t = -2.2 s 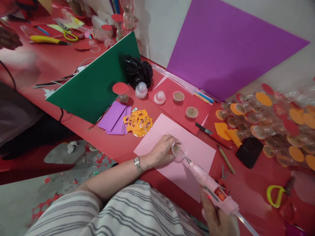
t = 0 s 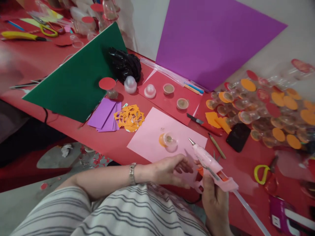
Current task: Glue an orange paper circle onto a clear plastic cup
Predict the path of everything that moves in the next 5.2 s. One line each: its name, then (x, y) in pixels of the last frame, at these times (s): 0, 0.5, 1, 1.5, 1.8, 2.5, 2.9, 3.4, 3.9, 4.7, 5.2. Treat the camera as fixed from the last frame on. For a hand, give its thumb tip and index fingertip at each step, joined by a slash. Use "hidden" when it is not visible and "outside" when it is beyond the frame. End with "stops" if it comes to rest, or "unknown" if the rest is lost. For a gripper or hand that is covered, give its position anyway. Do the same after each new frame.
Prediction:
pink hot glue gun: (213, 169) (214, 171) (212, 161) (207, 162) (206, 163) (206, 163) (205, 165) (205, 164) (208, 168) (202, 177) (199, 175)
left hand: (189, 192)/(191, 172) (211, 195)/(211, 182) (209, 187)/(207, 173) (206, 184)/(203, 173) (205, 184)/(203, 172) (205, 186)/(203, 174) (207, 188)/(204, 176) (206, 188)/(204, 176) (203, 190)/(203, 179) (163, 160)/(159, 153) (174, 150)/(168, 134)
right hand: (204, 173)/(197, 172) (203, 177)/(200, 172) (243, 192)/(240, 192) (240, 192)/(234, 188) (237, 192)/(234, 189) (237, 192)/(232, 190) (237, 193)/(230, 189) (234, 195)/(228, 191) (202, 186)/(202, 180) (198, 196)/(192, 192) (194, 192)/(189, 191)

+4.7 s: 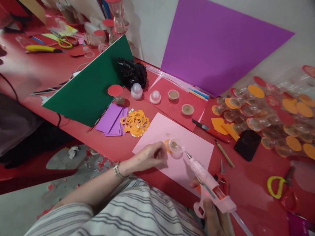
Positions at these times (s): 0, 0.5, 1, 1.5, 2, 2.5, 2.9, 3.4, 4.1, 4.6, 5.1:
pink hot glue gun: (209, 186) (205, 184) (207, 182) (210, 181) (211, 181) (212, 181) (212, 180) (211, 181) (213, 181) (214, 180) (214, 182)
clear plastic cup hourglass with orange base: (174, 147) (175, 146) (176, 148) (177, 148) (177, 148) (177, 148) (177, 149) (177, 149) (177, 149) (179, 152) (178, 150)
left hand: (168, 167)/(164, 159) (179, 156)/(173, 140) (176, 150)/(175, 145) (176, 150)/(176, 144) (176, 150)/(176, 144) (176, 150)/(177, 144) (177, 150)/(178, 146) (177, 150)/(180, 146) (178, 150)/(182, 143) (180, 156)/(184, 147) (179, 151)/(182, 145)
right hand: (205, 206)/(198, 202) (200, 201)/(195, 200) (200, 201)/(199, 195) (201, 196)/(193, 187) (203, 195)/(194, 187) (202, 193)/(195, 187) (202, 193)/(195, 187) (203, 194)/(196, 189) (204, 193)/(198, 188) (204, 192)/(198, 189) (202, 196)/(197, 190)

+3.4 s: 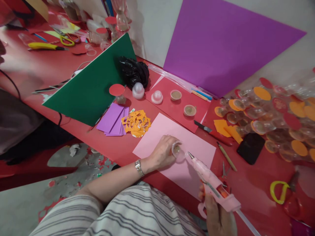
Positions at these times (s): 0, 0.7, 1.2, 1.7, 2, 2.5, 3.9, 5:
left hand: (178, 151)/(181, 147) (179, 152)/(183, 145) (181, 157)/(185, 149) (180, 153)/(184, 146) (179, 154)/(185, 145) (179, 153)/(178, 142) (177, 151)/(180, 146) (180, 157)/(183, 150)

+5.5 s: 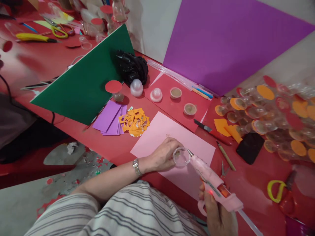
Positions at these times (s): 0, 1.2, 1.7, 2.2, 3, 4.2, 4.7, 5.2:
pink hot glue gun: (214, 183) (217, 188) (211, 188) (206, 189) (203, 189) (212, 183) (217, 187) (206, 187)
clear plastic cup hourglass with orange base: (181, 157) (177, 148) (177, 147) (177, 147) (178, 149) (181, 157) (177, 148) (177, 146)
left hand: (181, 160)/(184, 153) (178, 152)/(179, 143) (178, 151)/(176, 141) (178, 151)/(176, 141) (177, 151)/(177, 143) (178, 154)/(182, 151) (178, 150)/(176, 142) (177, 149)/(175, 141)

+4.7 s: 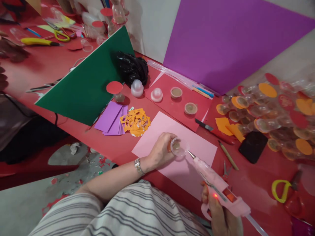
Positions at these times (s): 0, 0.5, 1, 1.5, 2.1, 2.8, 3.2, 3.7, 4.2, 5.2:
pink hot glue gun: (219, 187) (208, 187) (226, 181) (256, 188) (249, 185) (251, 187) stops
left hand: (179, 150)/(177, 142) (178, 148)/(176, 140) (178, 150)/(176, 140) (177, 150)/(176, 142) (175, 149)/(175, 140) (176, 154)/(177, 140) (176, 156)/(176, 134) (176, 155)/(178, 135) (176, 156)/(178, 137) (174, 155)/(178, 138)
right hand: (204, 200)/(203, 194) (197, 203)/(198, 199) (224, 190)/(210, 180) (260, 186)/(243, 180) (259, 197)/(250, 190) (228, 140)/(225, 138) (214, 122)/(221, 120) (216, 125)/(223, 123) (217, 126)/(223, 123) (222, 120)/(230, 118)

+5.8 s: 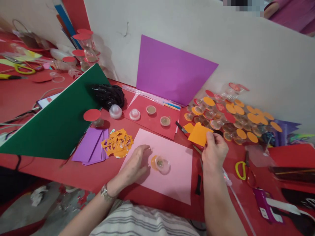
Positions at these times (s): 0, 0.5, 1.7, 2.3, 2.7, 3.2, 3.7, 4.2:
orange paper square: (200, 135) (172, 153) (164, 165) (164, 164) (162, 164) (163, 164) (168, 154) (166, 154)
left hand: (145, 164)/(151, 149) (166, 143)/(164, 142) (164, 151)/(164, 153) (164, 147)/(164, 147) (153, 160)/(160, 156) (157, 168)/(160, 164) (165, 161)/(163, 159) (163, 161)/(164, 156)
right hand: (208, 130)/(205, 135) (178, 145)/(180, 143) (172, 157)/(172, 159) unknown

